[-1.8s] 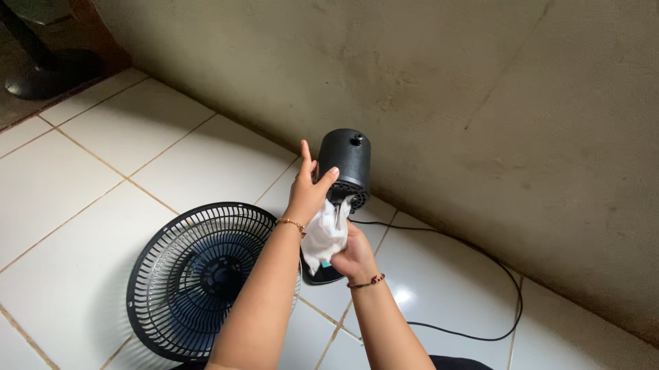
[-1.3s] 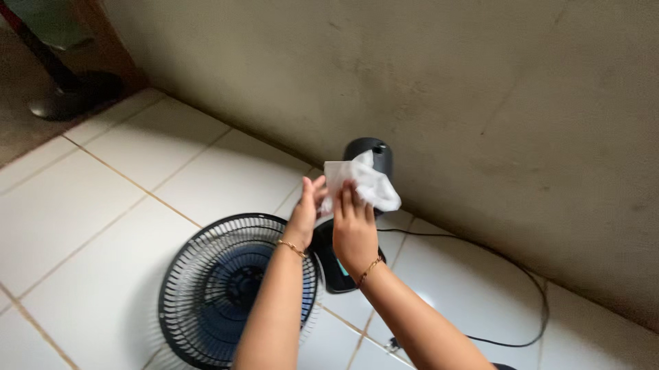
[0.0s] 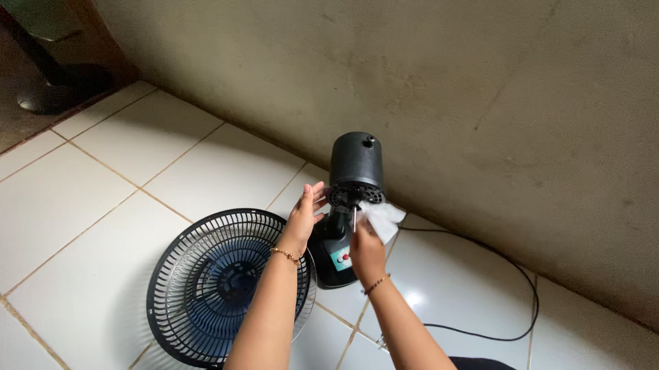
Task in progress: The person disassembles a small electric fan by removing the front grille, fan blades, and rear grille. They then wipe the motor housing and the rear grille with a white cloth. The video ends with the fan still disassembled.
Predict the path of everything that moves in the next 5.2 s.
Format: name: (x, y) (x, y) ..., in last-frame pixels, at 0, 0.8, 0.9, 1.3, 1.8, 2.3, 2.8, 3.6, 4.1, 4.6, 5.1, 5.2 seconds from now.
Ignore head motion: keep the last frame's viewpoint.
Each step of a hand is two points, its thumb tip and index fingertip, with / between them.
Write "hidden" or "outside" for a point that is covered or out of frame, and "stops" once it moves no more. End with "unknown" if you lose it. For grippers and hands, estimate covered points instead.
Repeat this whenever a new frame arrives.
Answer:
white cloth: (380, 219) (422, 214) (411, 172) (347, 146) (355, 155) (373, 124) (394, 172) (344, 155) (343, 172) (351, 124) (392, 163) (391, 175)
left hand: (305, 186)/(321, 184) (312, 186)/(316, 176) (326, 188)/(324, 173) (329, 189)/(328, 179) (300, 175)/(312, 165) (314, 175)/(316, 170) (316, 176)/(315, 161) (293, 181)/(295, 178) (286, 189)/(285, 177) (341, 162)/(350, 156) (354, 170)/(349, 154) (353, 169)/(348, 154)
right hand: (353, 228)/(354, 219) (403, 220)/(411, 209) (396, 197)/(397, 182) (355, 174)/(346, 168) (348, 180)/(342, 175) (375, 124)/(370, 137) (393, 190)/(384, 176) (339, 186)/(347, 185) (327, 208)/(339, 200) (357, 133)/(357, 142) (391, 185)/(380, 172) (388, 200)/(380, 186)

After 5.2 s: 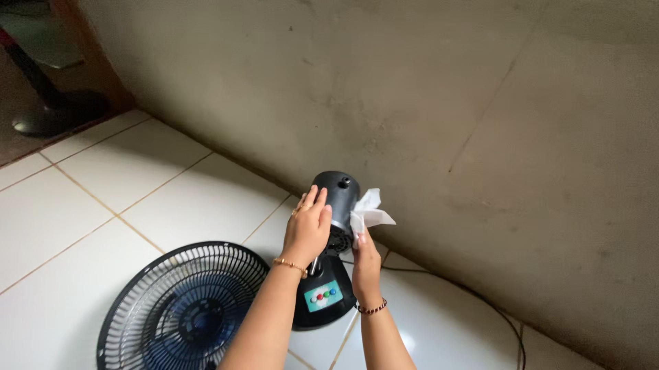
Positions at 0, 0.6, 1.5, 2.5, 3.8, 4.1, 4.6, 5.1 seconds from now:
white cloth: (369, 213) (314, 290) (231, 312) (234, 256) (232, 353) (201, 347) (276, 314) (251, 328)
black plastic fan grille: (191, 317) (191, 317) (230, 301) (233, 289) (224, 282) (224, 278) (216, 274) (217, 276)
left hand: (328, 207)/(325, 191) (203, 289)/(206, 285) (168, 321)/(177, 320) (168, 318)/(179, 309) (157, 323)/(168, 312) (156, 320)/(171, 309) (152, 321)/(167, 311) (152, 323)/(164, 312)
right hand: (364, 238)/(357, 223) (316, 311)/(314, 294) (238, 343)/(223, 323) (239, 288)/(232, 267) (248, 364)/(234, 362) outside/(202, 363) (273, 327)/(274, 315) (254, 349)/(245, 341)

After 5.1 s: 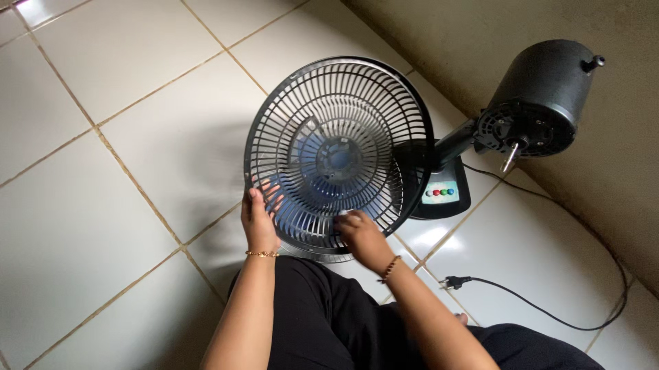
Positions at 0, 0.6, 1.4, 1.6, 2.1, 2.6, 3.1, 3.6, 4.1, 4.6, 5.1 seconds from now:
white cloth: (343, 216) (317, 237) (312, 234) (288, 221) (293, 228) (302, 231) (277, 182) (279, 175) (287, 167) (305, 143) (336, 120)
black plastic fan grille: (339, 157) (334, 154) (321, 148) (328, 153) (326, 151) (348, 166) (364, 186) (365, 186) (371, 187) (370, 193) (369, 196)
left hand: (253, 188)/(261, 179) (252, 189)/(259, 183) (250, 192)/(241, 178) (259, 192)/(248, 179) (251, 194)/(264, 183) (261, 190)/(259, 171) (270, 199)/(280, 180) (273, 191)/(274, 177) (273, 191)/(282, 183) (279, 191)/(282, 181) (286, 194)/(289, 181)
right hand: (345, 237)/(336, 227) (320, 253)/(316, 226) (322, 247)/(308, 244) (301, 241)/(286, 233) (305, 242)/(289, 238) (320, 252)/(300, 244) (284, 203)/(273, 188) (289, 198)/(277, 180) (288, 193)/(275, 178) (304, 170)/(291, 155) (332, 142)/(320, 125)

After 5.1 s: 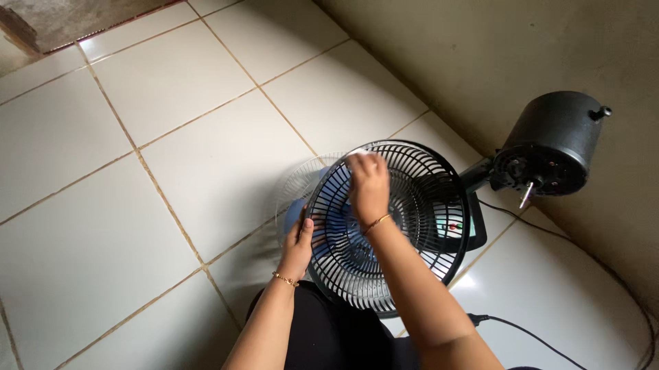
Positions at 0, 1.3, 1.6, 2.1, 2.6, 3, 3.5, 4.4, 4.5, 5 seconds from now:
white cloth: (358, 155) (394, 117) (386, 124) (385, 129) (330, 154) (331, 153) (332, 152) (386, 134) (397, 135) (400, 134)
black plastic fan grille: (386, 226) (372, 215) (375, 222) (372, 225) (374, 226) (372, 229) (371, 229) (361, 224) stops
left hand: (308, 220)/(311, 208) (281, 212)/(298, 205) (291, 205)/(285, 185) (327, 150)/(324, 137) (317, 160)/(318, 163) (319, 159)/(317, 162) (314, 161)/(311, 167) (291, 168)/(297, 177) (286, 168)/(293, 176) (283, 175)/(292, 184)
right hand: (354, 174)/(344, 159) (394, 130)/(399, 111) (394, 130)/(391, 121) (389, 140)/(392, 123) (346, 167)/(332, 155) (340, 175)/(326, 157) (337, 177)/(326, 157) (387, 153)/(383, 136) (400, 149)/(398, 138) (405, 156)/(406, 137)

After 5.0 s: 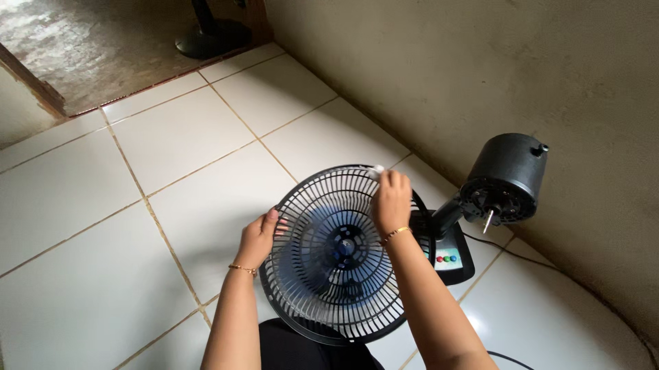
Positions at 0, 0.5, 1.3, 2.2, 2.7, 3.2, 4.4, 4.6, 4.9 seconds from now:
white cloth: (377, 172) (383, 177) (325, 200) (344, 224) (330, 234) (333, 235) (374, 179) (370, 178) (387, 171)
black plastic fan grille: (347, 254) (345, 253) (355, 252) (355, 241) (354, 246) (342, 240) (345, 244) (350, 245) (360, 254)
left hand: (273, 211)/(283, 220) (271, 213)/(282, 223) (285, 214)/(293, 224) (263, 231)/(278, 229) (267, 232)/(281, 233) (257, 237)/(273, 239) (283, 216)/(264, 184) (290, 203)/(293, 195) (297, 217)/(304, 220)
right hand: (383, 191)/(383, 174) (382, 191)/(387, 175) (321, 224)/(314, 202) (347, 239)/(344, 224) (333, 254)/(325, 237) (334, 257)/(328, 243) (385, 187)/(391, 177) (380, 185)/(384, 175) (390, 176)/(398, 163)

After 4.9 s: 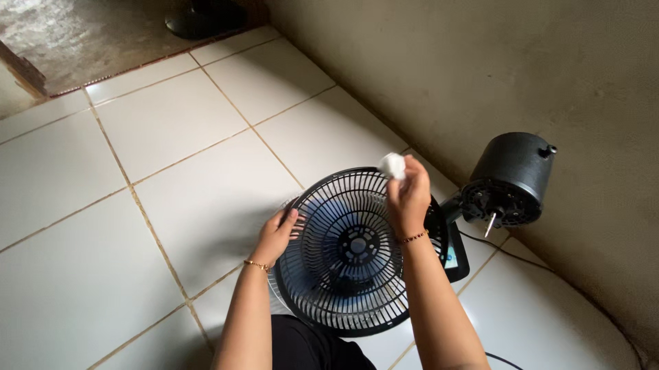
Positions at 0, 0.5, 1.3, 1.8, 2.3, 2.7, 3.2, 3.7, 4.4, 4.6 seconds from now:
white cloth: (392, 166) (319, 192) (370, 174) (329, 183) (333, 182) (400, 190) (402, 192) (404, 228) (418, 254) (421, 250)
black plastic fan grille: (359, 251) (367, 259) (359, 255) (359, 254) (358, 256) (350, 257) (334, 246) (327, 247) (344, 223) (341, 217)
left hand: (295, 211)/(303, 214) (306, 215)/(309, 212) (291, 215)/(298, 218) (303, 220)/(298, 216) (296, 229)/(294, 215) (283, 234)/(287, 229) (269, 234)/(273, 227) (260, 242)/(263, 234) (271, 232)/(267, 216) (265, 229)/(257, 215)
right hand: (395, 172)/(404, 159) (338, 194)/(319, 183) (367, 177)/(368, 175) (332, 199)/(320, 189) (339, 194)/(325, 186) (402, 196)/(405, 191) (402, 197)/(405, 197) (405, 228)/(409, 225) (414, 250)/(426, 247) (420, 247)/(431, 238)

